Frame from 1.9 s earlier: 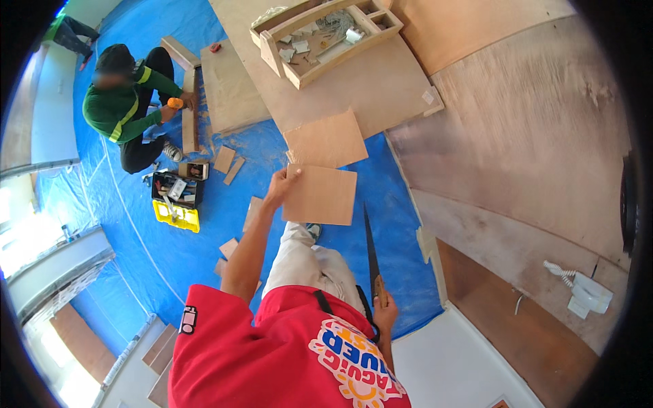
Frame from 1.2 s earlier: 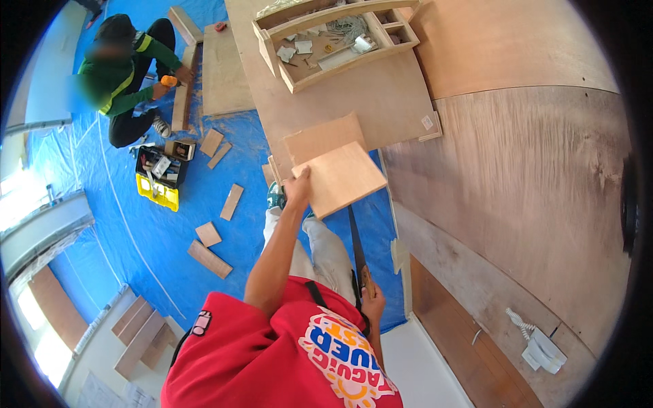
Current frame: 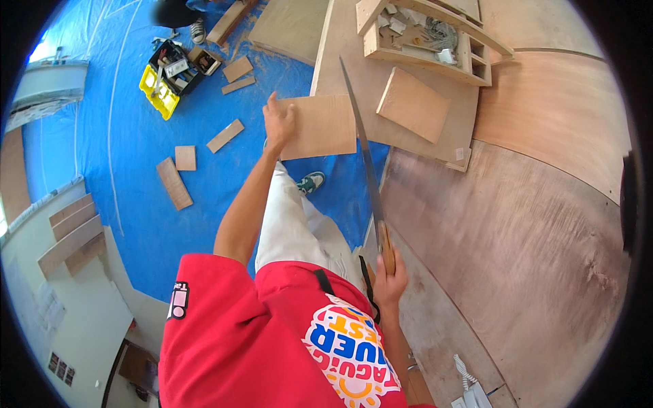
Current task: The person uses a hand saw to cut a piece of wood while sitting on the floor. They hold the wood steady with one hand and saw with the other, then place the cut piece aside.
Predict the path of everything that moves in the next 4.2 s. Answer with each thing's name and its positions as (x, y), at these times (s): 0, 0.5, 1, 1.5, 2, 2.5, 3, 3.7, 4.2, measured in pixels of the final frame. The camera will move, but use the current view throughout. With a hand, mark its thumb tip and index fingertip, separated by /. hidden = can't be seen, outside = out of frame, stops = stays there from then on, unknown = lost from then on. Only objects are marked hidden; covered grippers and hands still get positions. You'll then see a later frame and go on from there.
hand saw with wooden handle: (371, 184) (356, 144) (351, 120) (354, 98) stops
left hand: (295, 105)/(276, 92) (321, 107)/(300, 104) (304, 109)/(291, 116) (297, 100)/(296, 105) (298, 104)/(302, 109) (298, 102)/(303, 109) (299, 99)/(303, 109) stops
right hand: (379, 260)/(391, 245) (369, 204)/(379, 188) (392, 159)/(390, 136) (419, 123)/(402, 102) (420, 125)/(403, 103) (427, 120)/(409, 99) (423, 120)/(404, 97) (423, 126)/(403, 102) (426, 127)/(407, 103)

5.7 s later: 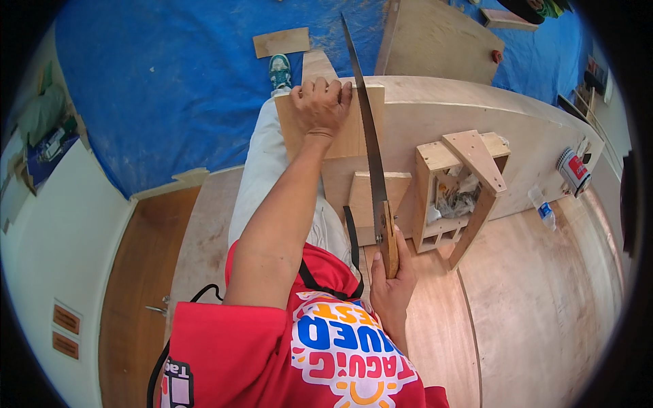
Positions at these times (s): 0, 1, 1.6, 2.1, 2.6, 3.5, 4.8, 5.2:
hand saw with wooden handle: (373, 158) (366, 169) (375, 172) (374, 175) (367, 170) (371, 174) (369, 129) (368, 121)
right hand: (378, 256)/(398, 226) (368, 269)/(385, 240) (377, 269)/(392, 242) (375, 270)/(394, 244) (367, 271)/(387, 244) (373, 271)/(391, 244) (370, 218)/(384, 190) (369, 204)/(385, 177)

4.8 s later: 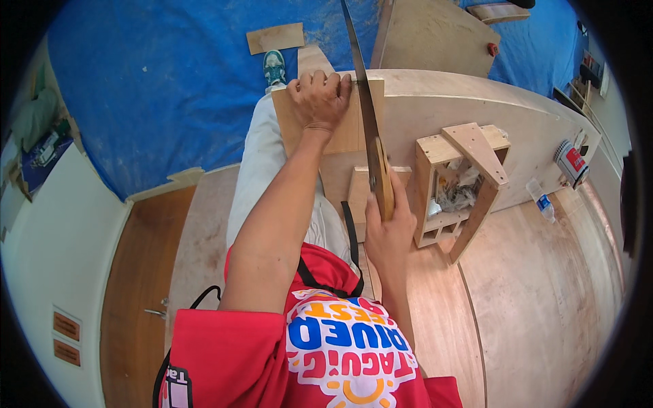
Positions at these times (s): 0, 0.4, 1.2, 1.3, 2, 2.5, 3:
hand saw with wooden handle: (369, 122) (369, 114) (366, 97) (369, 133) (366, 90) (366, 114) (368, 137)
right hand: (372, 213)/(386, 184) (371, 199)/(387, 171) (371, 174)/(384, 147) (371, 204)/(387, 175) (368, 171)/(381, 148) (368, 195)/(383, 167) (366, 220)/(386, 190)

